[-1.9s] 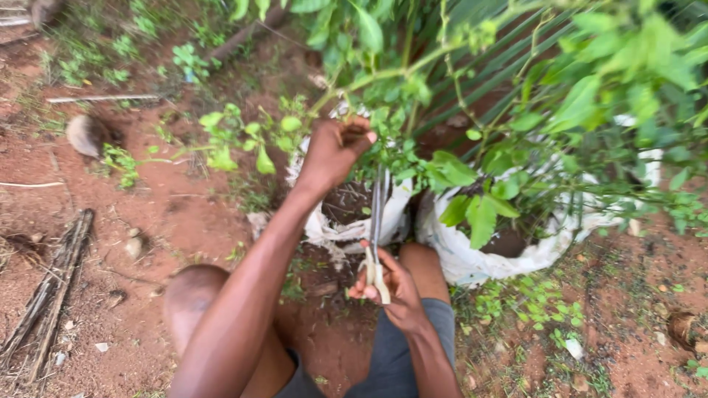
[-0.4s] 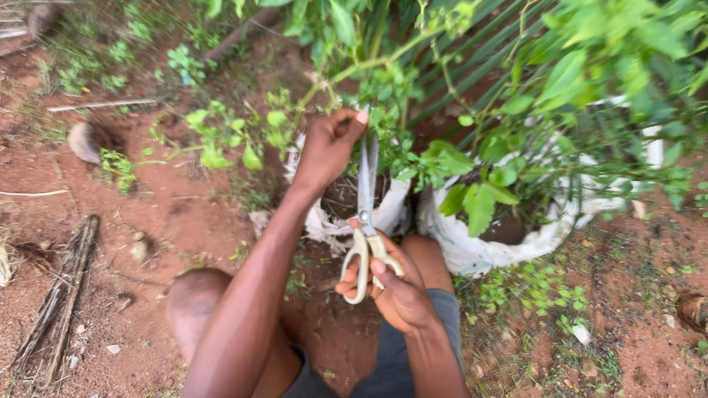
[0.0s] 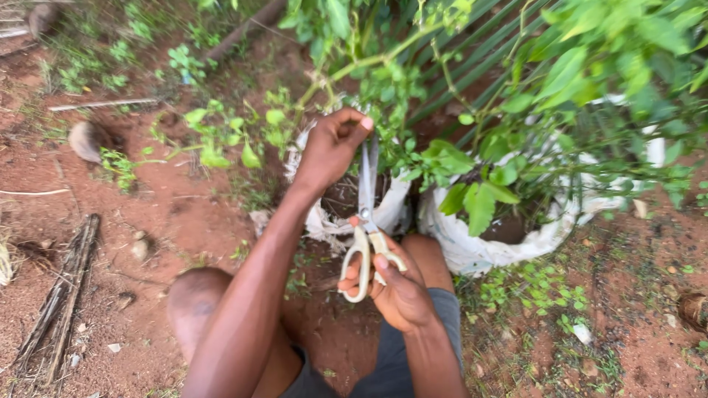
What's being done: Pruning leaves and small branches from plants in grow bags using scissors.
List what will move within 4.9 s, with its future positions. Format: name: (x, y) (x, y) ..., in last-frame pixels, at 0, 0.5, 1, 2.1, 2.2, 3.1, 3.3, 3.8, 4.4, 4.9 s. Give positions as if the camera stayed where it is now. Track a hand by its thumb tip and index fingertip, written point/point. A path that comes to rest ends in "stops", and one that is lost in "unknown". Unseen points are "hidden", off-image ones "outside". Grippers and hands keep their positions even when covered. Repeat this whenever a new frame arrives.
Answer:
scissors with cream handles: (366, 217) (373, 213) (378, 213) (376, 218) (381, 220) (371, 225) (365, 227) (364, 226) (351, 212) (385, 161)
left hand: (371, 123)/(371, 127) (373, 127)/(371, 129) (375, 130)/(372, 130) (367, 119)/(366, 123) (364, 118)/(363, 124) (327, 135)/(325, 143) (318, 136)/(329, 129) (334, 99)/(328, 68) (328, 95)/(322, 65) (324, 90)/(318, 63)
right hand: (380, 258)/(355, 221) (399, 250)/(364, 221) (412, 247)/(369, 221) (387, 270)/(365, 224) (376, 274)/(369, 225) (353, 251)/(373, 219) (347, 254)/(371, 217) (347, 263)/(369, 221) (347, 256)/(344, 209) (392, 203)/(389, 158)

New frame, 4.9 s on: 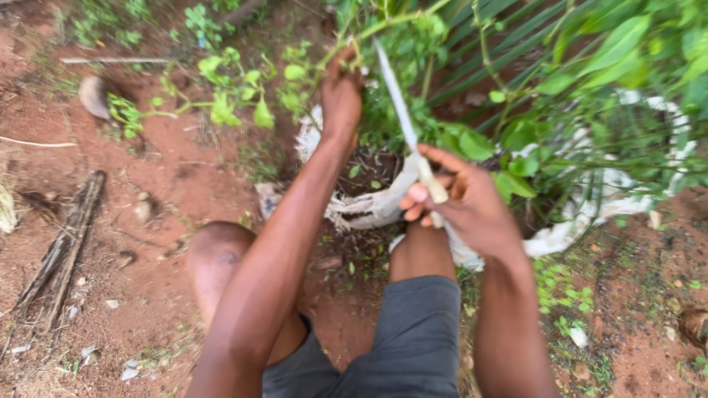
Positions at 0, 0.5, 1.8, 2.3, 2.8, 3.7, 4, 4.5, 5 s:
scissors with cream handles: (414, 149) (454, 67) (425, 36) (420, 37) (420, 40) (423, 47) (424, 52) (399, 154) (372, 186)
left hand: (354, 73)/(351, 45) (360, 45)/(344, 32) (360, 59)/(366, 26) (360, 64)/(368, 32) (363, 62)/(366, 33) (362, 66)/(362, 36) (359, 61)/(362, 42) (348, 57)/(345, 35) (342, 65)/(349, 40)
right hand: (418, 193)/(417, 147) (449, 120)/(473, 67) (423, 66)/(433, 31) (419, 70)/(428, 31) (419, 71)/(428, 33) (423, 80)/(429, 42) (427, 87)/(433, 46) (416, 185)/(403, 160) (391, 236)/(358, 183)

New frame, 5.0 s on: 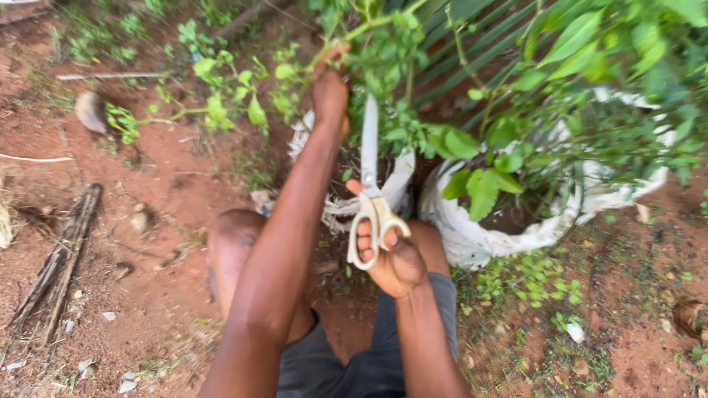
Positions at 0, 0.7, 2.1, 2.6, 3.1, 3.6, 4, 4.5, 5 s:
scissors with cream handles: (370, 188) (332, 127) (340, 76) (342, 76) (343, 79) (372, 163) (378, 194) (374, 192) (379, 177)
left hand: (335, 71)/(341, 47) (327, 65)/(341, 62) (323, 94)/(332, 72) (314, 98)/(308, 67) (329, 84)/(336, 60) (355, 79)/(348, 90) (341, 133)/(322, 133) (337, 223)/(332, 210) (330, 129)/(321, 137)
right hand: (391, 237)/(356, 186) (331, 151)/(316, 118) (349, 63)/(326, 71) (347, 66)/(326, 76) (344, 72)/(324, 76) (352, 208)/(364, 159) (374, 253)/(371, 194) (374, 251)/(367, 197) (362, 231)/(376, 176)

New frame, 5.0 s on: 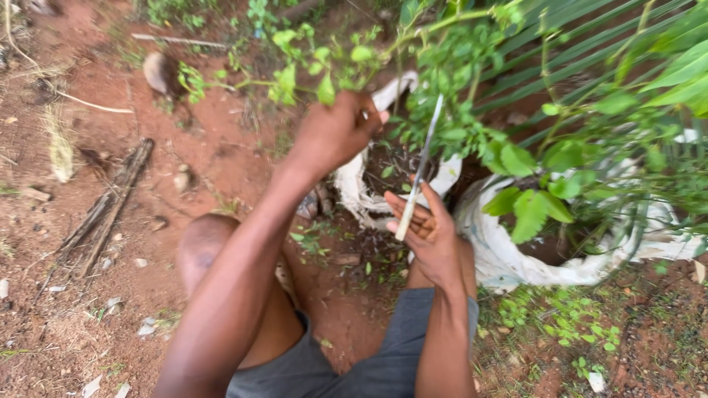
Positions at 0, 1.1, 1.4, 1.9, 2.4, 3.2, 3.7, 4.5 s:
scissors with cream handles: (418, 179) (387, 138) (384, 129) (385, 138) (386, 141) (380, 144) (379, 144) (416, 150)
left hand: (382, 122)/(371, 128) (376, 89)/(398, 97) (373, 85)/(396, 94) (375, 90)/(395, 100) (377, 95)/(397, 98) (373, 94)/(392, 101) (372, 92)/(390, 101) (403, 104)/(426, 101)
right hand: (390, 228)/(415, 177) (371, 191)/(394, 139) (367, 187)/(392, 135) (376, 189)/(394, 137) (372, 196)/(394, 143) (366, 194)/(388, 145) (371, 194)/(389, 147) (398, 207)/(422, 143)

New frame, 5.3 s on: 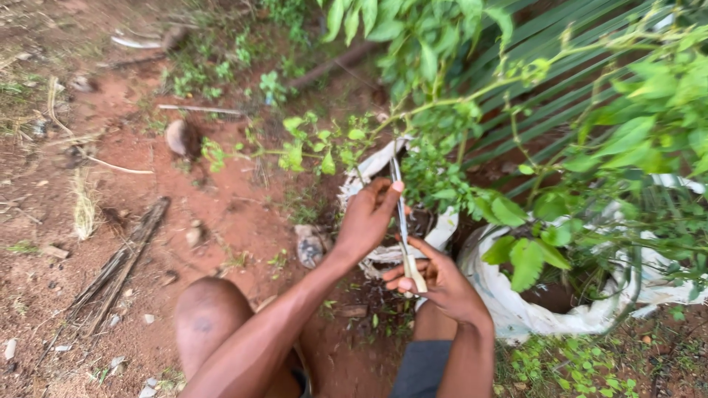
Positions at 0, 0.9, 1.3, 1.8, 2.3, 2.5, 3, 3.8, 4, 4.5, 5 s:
scissors with cream handles: (404, 238) (405, 231) (376, 259) (329, 263) (329, 272) (327, 273) (310, 277) (311, 290) (319, 288) (320, 282) (320, 281)
left hand: (398, 184)/(399, 188) (401, 182)/(399, 181) (344, 224)/(335, 224) (275, 177)/(281, 170) (282, 171)/(287, 161) (270, 168)/(288, 166) (273, 181)/(286, 184) (310, 208)/(319, 208) (310, 213)/(318, 208) (314, 206)/(323, 202) (312, 206)/(317, 204)
right hand: (400, 281)/(400, 235) (397, 275)/(403, 225) (381, 300)/(375, 252) (335, 308)/(330, 253) (351, 312)/(327, 262) (345, 322)/(329, 268) (288, 326)/(312, 274) (282, 343)/(316, 290) (292, 336)/(318, 289) (294, 327)/(321, 282) (292, 323)/(321, 279)

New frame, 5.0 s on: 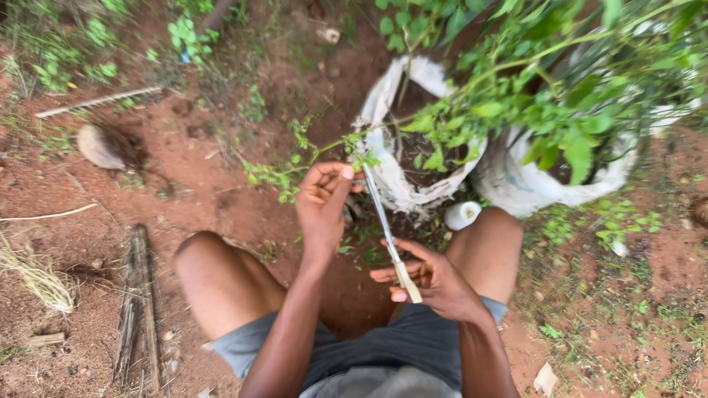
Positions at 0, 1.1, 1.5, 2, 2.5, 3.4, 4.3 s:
scissors with cream handles: (391, 243) (387, 241) (387, 240) (389, 247) (399, 237) (372, 242) (339, 255)
left hand: (349, 172)/(351, 166) (346, 179)/(347, 170) (348, 177)/(350, 169) (338, 191)/(341, 184) (362, 182)/(366, 171) (314, 179)/(322, 171) (254, 195)/(248, 180)
right hand: (392, 298)/(386, 239) (390, 294)/(383, 241) (389, 293)/(383, 239) (392, 300)/(390, 244) (390, 291)/(401, 233) (376, 300)/(375, 237) (354, 309)/(342, 247)

